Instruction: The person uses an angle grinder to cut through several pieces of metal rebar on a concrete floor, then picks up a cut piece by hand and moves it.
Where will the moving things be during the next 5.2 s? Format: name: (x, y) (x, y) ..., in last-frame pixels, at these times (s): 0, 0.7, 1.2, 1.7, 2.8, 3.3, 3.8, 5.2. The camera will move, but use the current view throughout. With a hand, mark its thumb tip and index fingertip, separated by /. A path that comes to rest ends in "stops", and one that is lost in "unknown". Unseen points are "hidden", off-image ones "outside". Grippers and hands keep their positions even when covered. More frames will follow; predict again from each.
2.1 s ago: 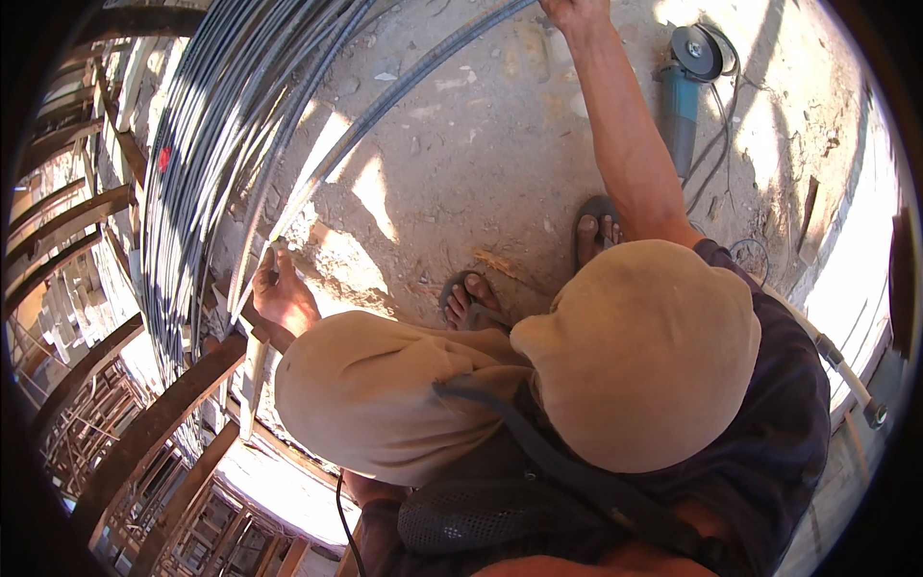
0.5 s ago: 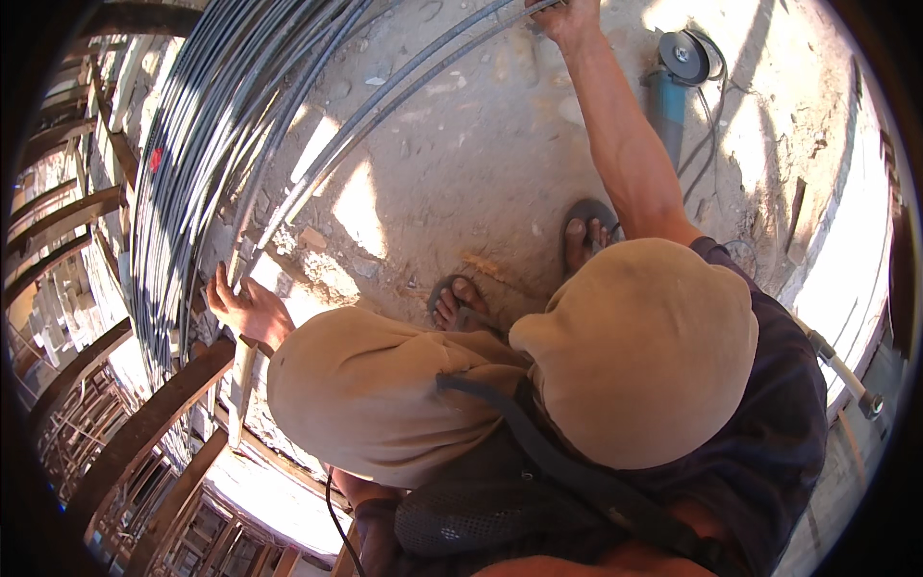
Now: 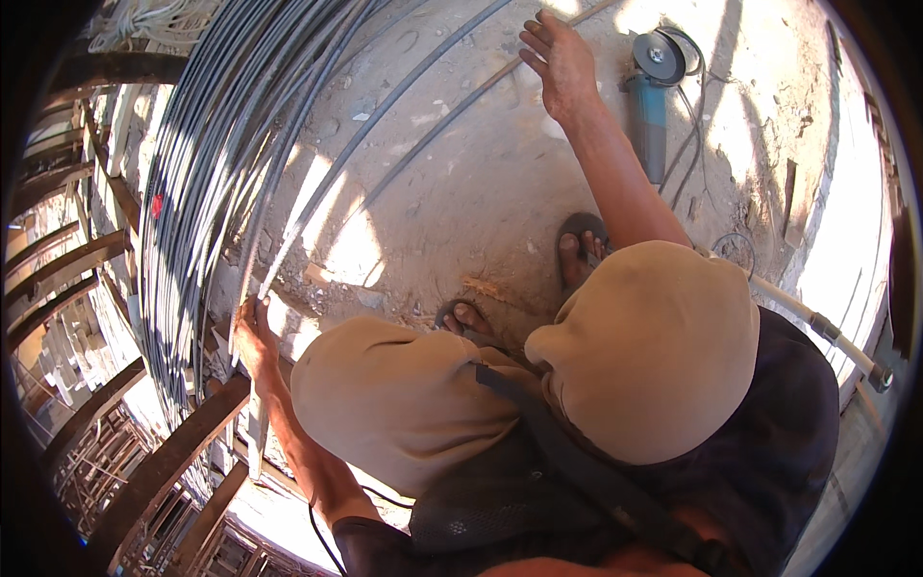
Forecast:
teal angle grinder: (650, 104) (650, 104) (650, 104) (650, 104) (650, 104) (650, 104) (650, 104) (574, 16)
shorter rebar piece: (483, 89) (568, 44) (519, 56) (562, 46) (759, 35) (821, 96) (774, 183) (774, 201)
long rebar rod: (389, 101) (448, 35) (471, 15) (502, 17) stops
left hand: (260, 299)/(256, 294) (450, 46)/(429, 44) (432, 56)/(415, 44) (414, 172)/(409, 144) (312, 119)/(309, 100) (264, 119)/(266, 105) outside/(217, 5) (588, 116)/(576, 95)
right hand: (552, 16)/(537, 21) (639, 99)/(631, 99) (494, 63)/(506, 81) (527, 53)/(525, 75) unknown

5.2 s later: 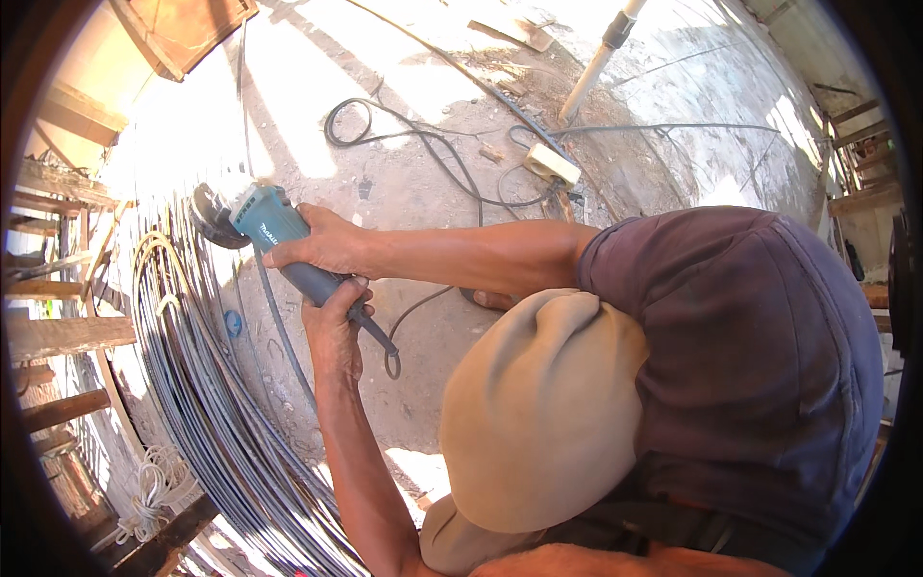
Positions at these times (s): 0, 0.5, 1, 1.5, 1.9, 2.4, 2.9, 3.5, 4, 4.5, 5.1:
teal angle grinder: (281, 242) (309, 237) (326, 227) (355, 201) (300, 218) (299, 241) (296, 244) (297, 249) (297, 248) (300, 248) (305, 247)
long rebar rod: (278, 320) (278, 320) (278, 320) (281, 334) (299, 351) (304, 367) stops
left hand: (354, 280)/(342, 272) (384, 285)/(374, 271) (398, 266)/(386, 266) (323, 343)/(286, 335) (318, 381)/(321, 395) (319, 386)/(324, 401) (319, 387)/(322, 402) (319, 387)/(316, 399) (321, 388)/(321, 399) (320, 386)/(317, 396) (319, 386)/(325, 401)
right hand: (267, 261)/(291, 233) (306, 187)/(290, 242) (318, 174)/(310, 221) (344, 213)/(344, 210) (298, 240)/(288, 219) (299, 263)/(289, 243) (300, 265)/(292, 246) (299, 273)/(291, 248) (302, 270)/(292, 246) (302, 268)/(293, 243) (302, 268)/(300, 241)

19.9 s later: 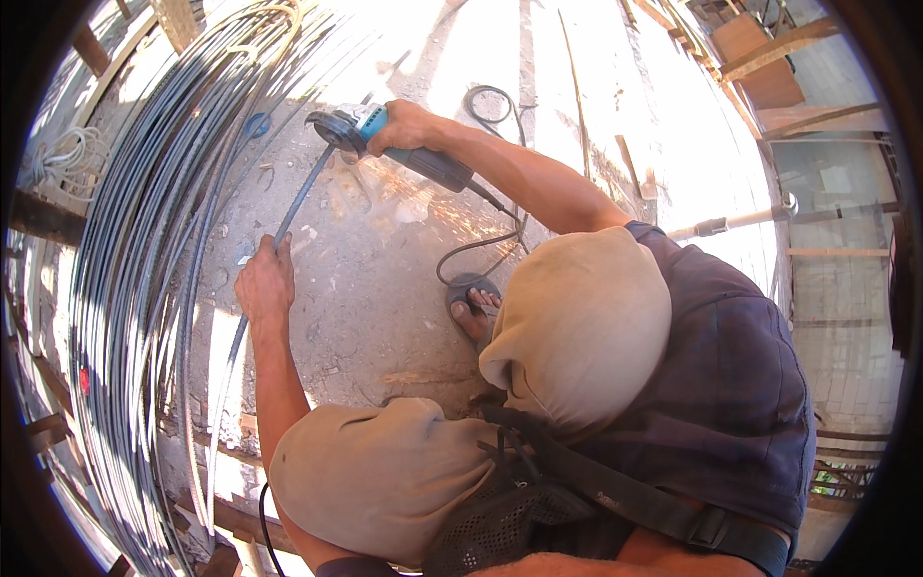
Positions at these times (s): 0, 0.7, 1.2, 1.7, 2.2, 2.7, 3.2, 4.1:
teal angle grinder: (389, 141) (408, 165) (407, 193) (401, 197) (442, 175) (471, 169) (492, 176) (486, 175)
long rebar rod: (283, 225) (308, 171) (308, 171) (308, 171) (308, 171) (308, 171) (304, 161) (297, 167)
left hand: (285, 239)/(272, 253) (393, 214)/(369, 208) (437, 249)/(416, 233) (435, 247)/(411, 231) (389, 230)/(370, 210) (300, 227)/(272, 203) (286, 210)/(268, 222) (272, 211)/(269, 245)
right hand: (373, 155)/(387, 139) (394, 147)/(387, 152) (389, 193)/(404, 202) (384, 194)/(402, 200) (436, 178)/(443, 180) (471, 170)/(476, 177) (490, 173)/(501, 172) (476, 187)/(496, 184)

